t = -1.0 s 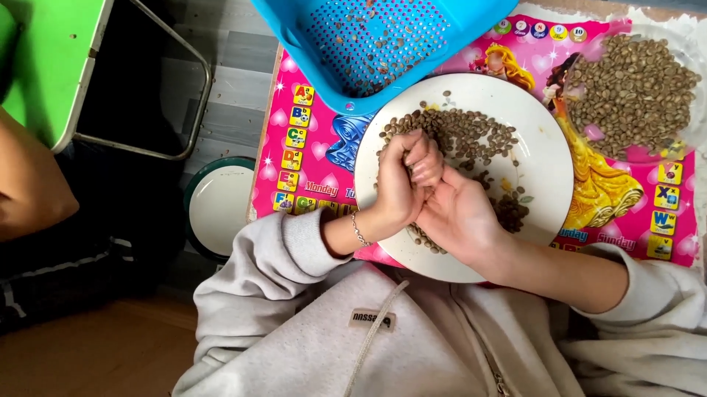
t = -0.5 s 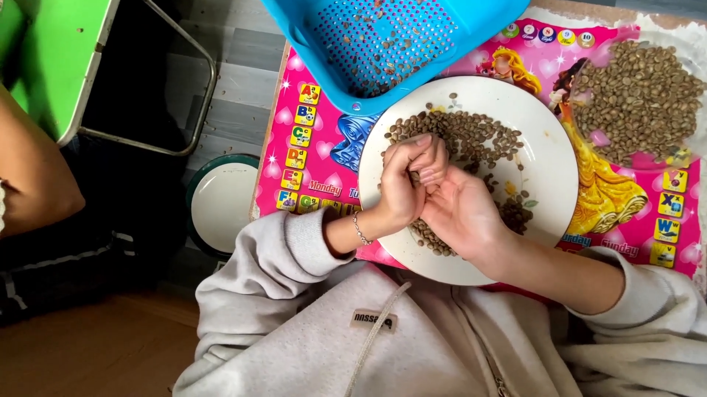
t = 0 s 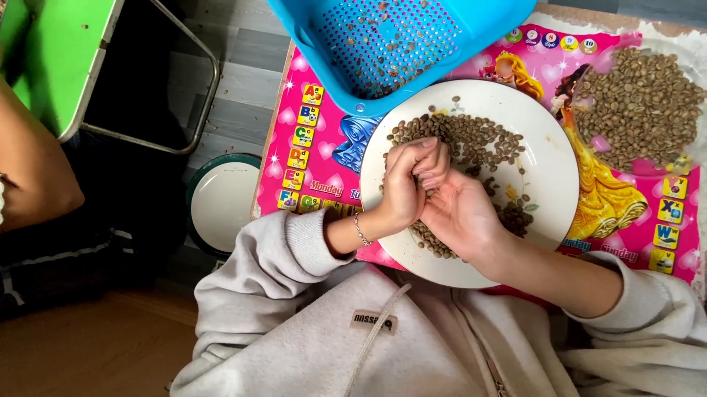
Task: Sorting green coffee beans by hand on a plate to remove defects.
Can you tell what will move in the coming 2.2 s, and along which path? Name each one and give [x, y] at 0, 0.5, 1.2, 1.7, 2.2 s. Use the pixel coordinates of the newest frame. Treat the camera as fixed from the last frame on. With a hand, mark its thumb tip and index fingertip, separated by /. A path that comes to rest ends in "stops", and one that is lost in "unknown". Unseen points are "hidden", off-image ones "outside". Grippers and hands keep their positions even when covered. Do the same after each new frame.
handful of green coffee beans: hidden hidden hidden [425, 190] [439, 169]
left hand: [431, 139]/[414, 171] [429, 145]/[413, 183] [428, 181]/[418, 213] [441, 146]/[421, 164] [437, 139]/[451, 148]
right hand: [441, 170]/[427, 176] [435, 170]/[419, 171] [436, 167]/[426, 173] outside [683, 89]/[679, 84]

